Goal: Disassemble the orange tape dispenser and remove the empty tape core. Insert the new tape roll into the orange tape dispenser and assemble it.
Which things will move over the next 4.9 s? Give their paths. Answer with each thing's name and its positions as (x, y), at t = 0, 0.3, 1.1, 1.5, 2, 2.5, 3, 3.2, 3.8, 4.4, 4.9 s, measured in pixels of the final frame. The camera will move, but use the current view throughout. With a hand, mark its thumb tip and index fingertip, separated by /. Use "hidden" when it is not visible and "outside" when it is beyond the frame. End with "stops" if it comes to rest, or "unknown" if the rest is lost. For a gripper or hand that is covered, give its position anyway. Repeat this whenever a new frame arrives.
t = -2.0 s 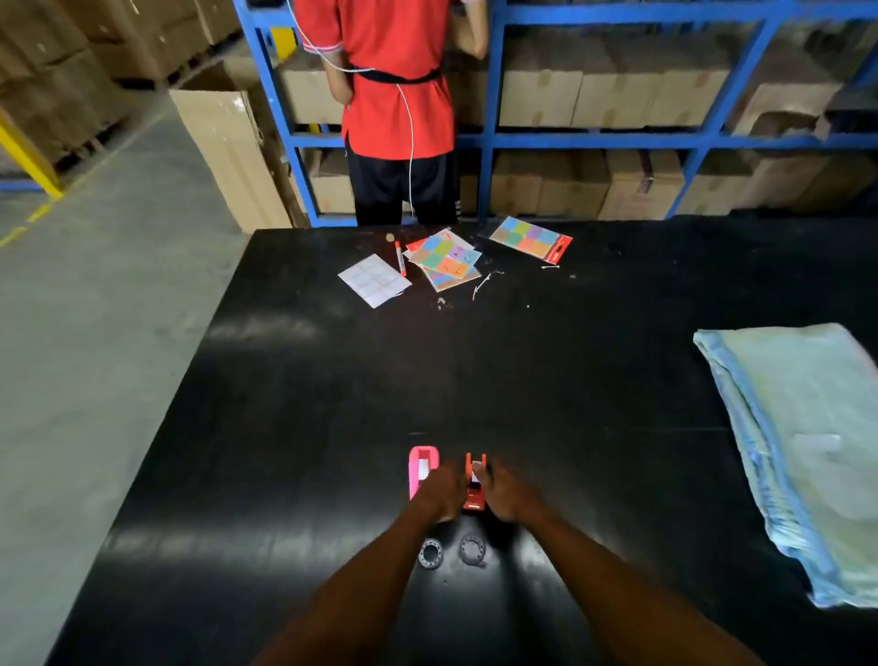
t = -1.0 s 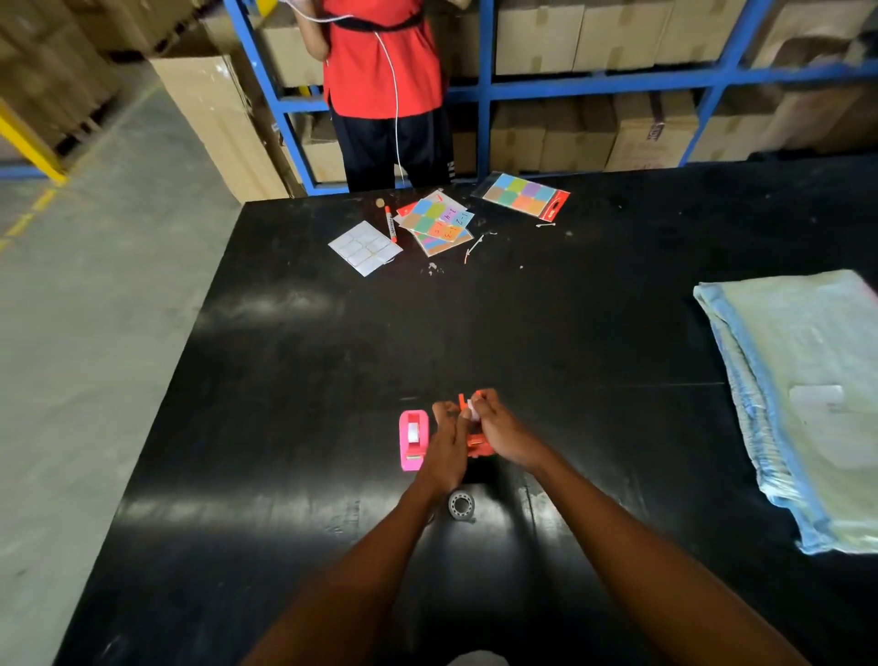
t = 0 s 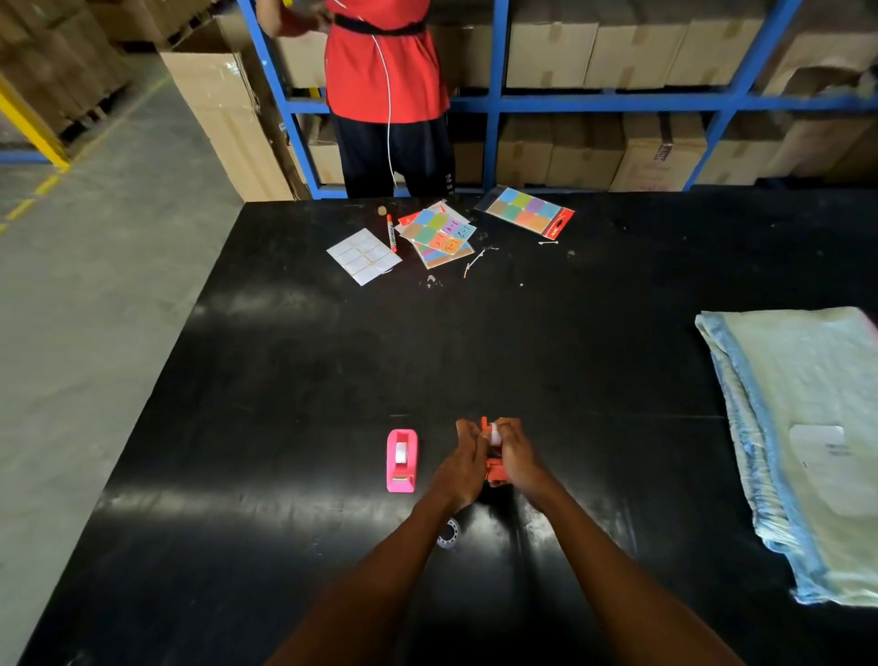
orange tape dispenser body: (495, 457) (521, 460) (507, 482) (510, 493) (508, 505) (526, 503) (535, 491) (538, 494) (520, 503) (526, 525) (502, 529)
orange dispenser side cover: (484, 442) (448, 436) (473, 480) (458, 479) stops
empty white tape core: (494, 434) (520, 439) (502, 462) (504, 471) (500, 485) (490, 487) (504, 536) stops
clear tape roll: (447, 533) (447, 533) (447, 533) (447, 533) (447, 533) (447, 533) (447, 533) (447, 533) (447, 533) (453, 531) (481, 507)
left hand: (487, 431)/(480, 442) (432, 419)/(440, 416) (473, 462)/(454, 457) (505, 492)/(502, 463) (503, 496)/(501, 478) (495, 496)/(493, 478) (505, 543)/(500, 525) (506, 555)/(502, 522) (455, 568)/(444, 509) (469, 555)/(454, 533) (504, 528)/(488, 511)
right hand: (499, 422)/(490, 431) (522, 431)/(515, 440) (508, 446)/(499, 453) (510, 459)/(499, 466) (507, 468)/(492, 476) (530, 470)/(516, 476) (538, 458)/(526, 465) (542, 460)/(530, 466) (523, 468)/(512, 477) (527, 491)/(516, 498) (498, 492)/(487, 502)

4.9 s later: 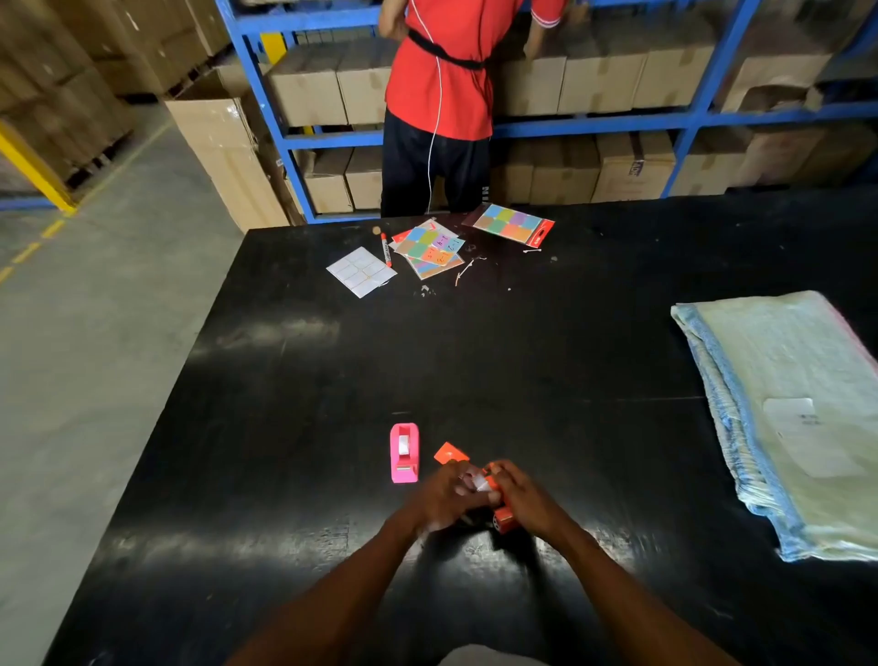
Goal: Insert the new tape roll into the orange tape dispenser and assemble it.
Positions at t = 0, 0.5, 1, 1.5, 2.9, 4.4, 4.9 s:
orange tape dispenser body: (501, 503) (501, 504) (507, 483) (522, 476) (506, 463) (481, 436) (462, 413)
orange dispenser side cover: (456, 460) (456, 460) (462, 462) (462, 462) (488, 458) (469, 430) (450, 409)
clear tape roll: (480, 483) (486, 482) (501, 466) (517, 462) (502, 446) (476, 416) (459, 397)
left hand: (501, 496)/(486, 485) (496, 485)/(496, 492) (465, 457)/(455, 472) (470, 448)/(422, 456) (497, 448)/(494, 435) (464, 406)/(491, 415) (446, 382)/(475, 394)
right hand: (495, 469)/(485, 479) (496, 468)/(478, 478) (504, 456)/(491, 459) (522, 450)/(507, 449) (512, 434)/(496, 442) (490, 402)/(469, 398) (474, 419)/(475, 397)

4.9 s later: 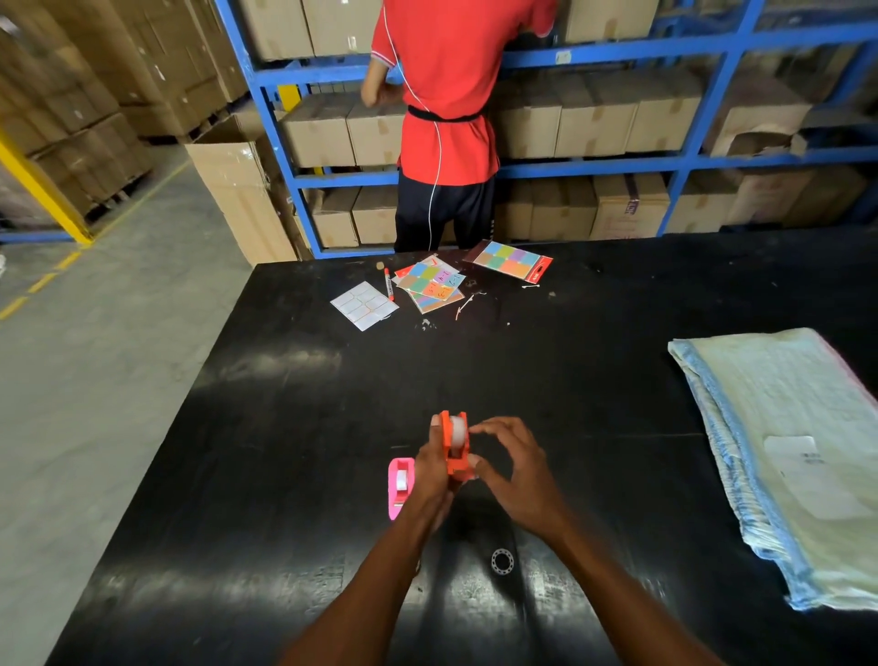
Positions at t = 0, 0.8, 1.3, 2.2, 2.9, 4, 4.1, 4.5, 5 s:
orange tape dispenser body: (460, 448) (459, 455) (464, 461) (445, 445) (452, 448) (473, 492) stops
orange dispenser side cover: (447, 444) (448, 450) (453, 459) (434, 440) (440, 445) (465, 494) (464, 492) stops
clear tape roll: (457, 431) (458, 435) (464, 444) (443, 426) (449, 435) (472, 478) stops
left hand: (444, 417)/(473, 429) (445, 427)/(474, 439) (453, 431)/(480, 446) (432, 416)/(460, 429) (431, 423)/(468, 445) (462, 463)/(473, 487) (463, 471)/(464, 479) (458, 478)/(464, 485) (462, 483)/(469, 481)
right hand: (471, 455)/(472, 432) (459, 456)/(458, 449) (460, 461)/(459, 422) (458, 446)/(460, 446) (460, 475)/(460, 483) (478, 498)/(475, 487) (478, 498)/(475, 486) (477, 492)/(475, 477) (476, 490)/(476, 483)

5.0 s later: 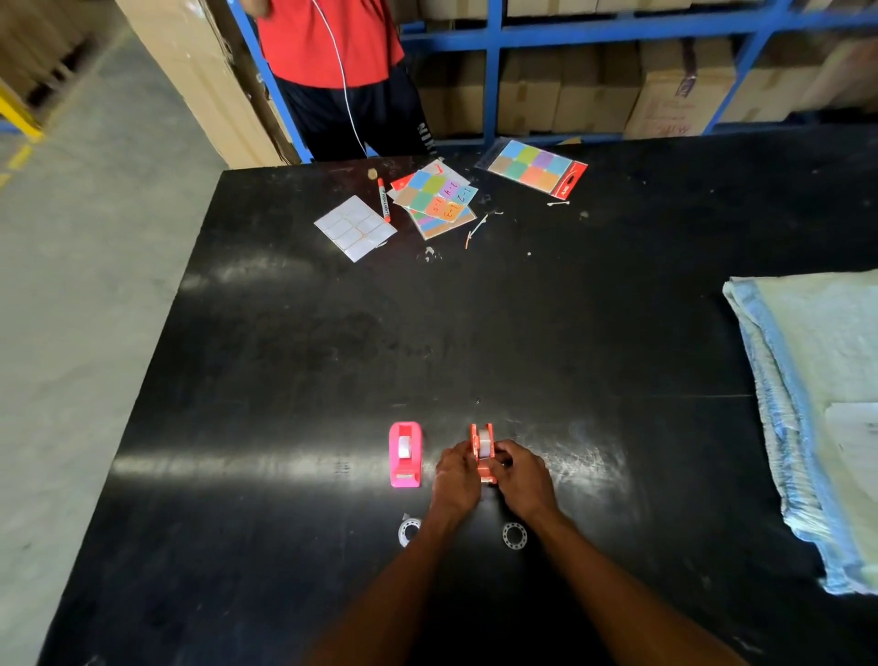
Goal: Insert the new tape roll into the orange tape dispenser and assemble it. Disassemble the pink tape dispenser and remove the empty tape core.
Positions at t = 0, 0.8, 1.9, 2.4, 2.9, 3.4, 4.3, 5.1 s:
empty white tape core: (405, 446) (405, 446) (405, 446) (405, 446) (406, 444) (402, 441) (410, 449) (412, 505)
left hand: (471, 453)/(478, 448) (410, 501)/(425, 485) (387, 522)/(374, 481) (391, 509)/(392, 466) (402, 494)/(393, 447) (411, 481)/(392, 424) (401, 484)/(383, 429) (406, 507)/(401, 501)
right hand: (487, 462)/(487, 451) (479, 491)/(471, 488) (425, 523)/(438, 493) (420, 500)/(434, 470) (410, 477)/(420, 456) (400, 462)/(413, 431) (412, 463)/(410, 443) (411, 514)/(421, 512)

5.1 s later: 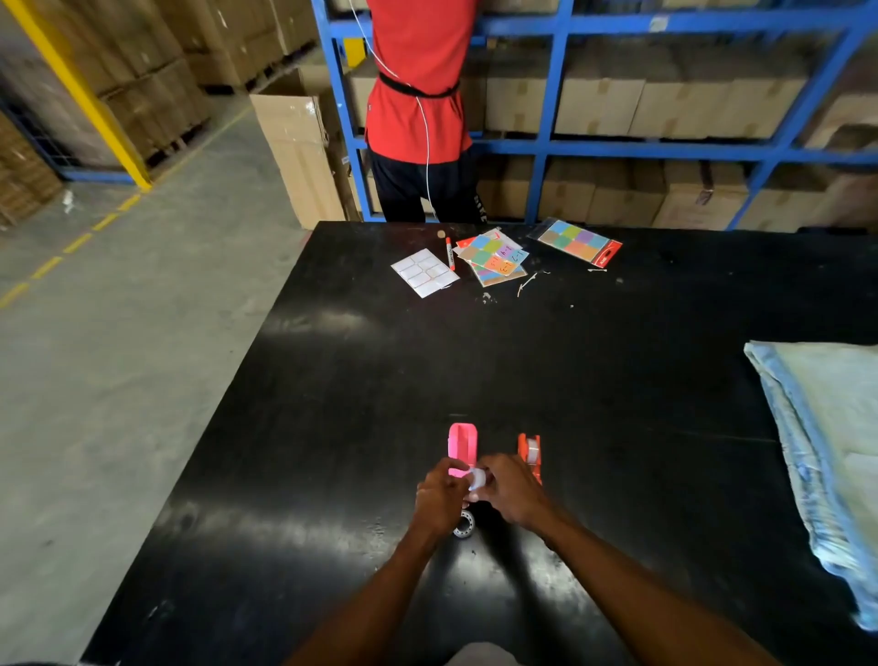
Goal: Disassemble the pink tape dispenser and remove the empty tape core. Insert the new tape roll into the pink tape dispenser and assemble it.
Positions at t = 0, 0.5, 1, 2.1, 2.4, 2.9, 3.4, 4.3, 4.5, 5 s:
empty white tape core: (476, 479) (477, 489) (474, 502) hidden hidden (501, 546) stops
clear tape roll: (462, 523) (462, 523) (462, 523) (462, 523) (456, 507) (445, 485) (444, 478) (441, 485) (441, 483) (448, 475)
left hand: (470, 481)/(467, 476) (466, 486)/(466, 495) (467, 495)/(461, 494) (438, 499)/(440, 507) (432, 495)/(436, 503) (434, 480)/(443, 486) (434, 480)/(441, 483) (454, 483)/(454, 492) (452, 475)/(443, 491) (457, 469)/(449, 478)
right hand: (472, 491)/(481, 490) (471, 509)/(476, 498) (471, 516)/(475, 512) (452, 541)/(463, 496) (450, 520)/(449, 501) (438, 504)/(442, 476) (440, 496)/(440, 463) (441, 501)/(441, 476) (440, 498)/(440, 474) (446, 488)/(443, 467)

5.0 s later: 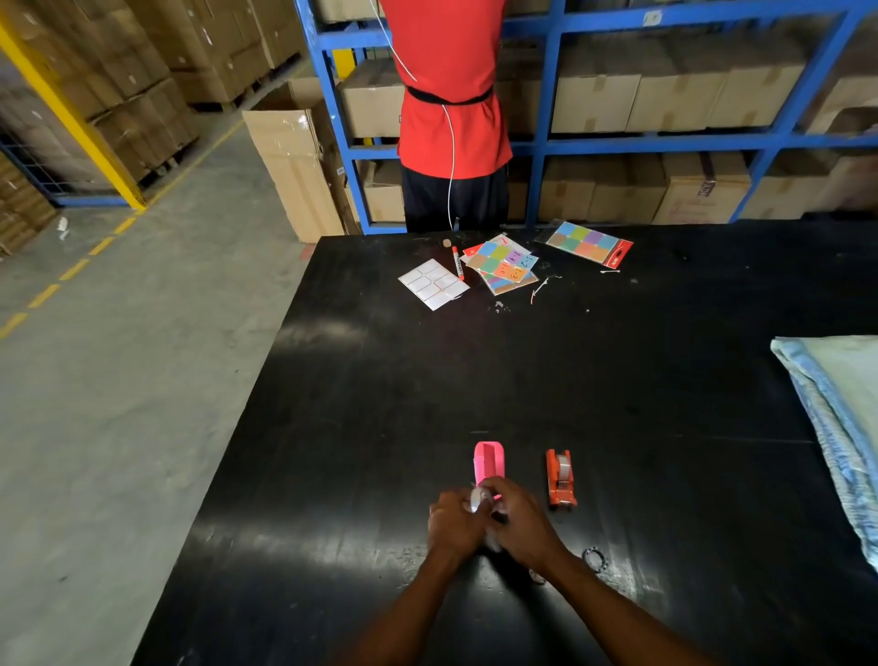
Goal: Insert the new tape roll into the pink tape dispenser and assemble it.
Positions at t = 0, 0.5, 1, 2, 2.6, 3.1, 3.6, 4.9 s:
clear tape roll: (480, 500) (491, 451) (491, 456) (489, 464) (490, 462) (488, 461) (488, 466) (493, 470)
left hand: (490, 494)/(481, 503) (487, 483)/(477, 464) (492, 482)/(479, 456) (491, 485)/(475, 461) (488, 485)/(473, 465) stops
right hand: (480, 515)/(475, 493) (492, 459)/(487, 440) (496, 464)/(487, 448) (490, 474)/(490, 451) (489, 450)/(488, 453) (488, 447)/(490, 452) (485, 488)/(489, 495) (505, 524)/(500, 514)

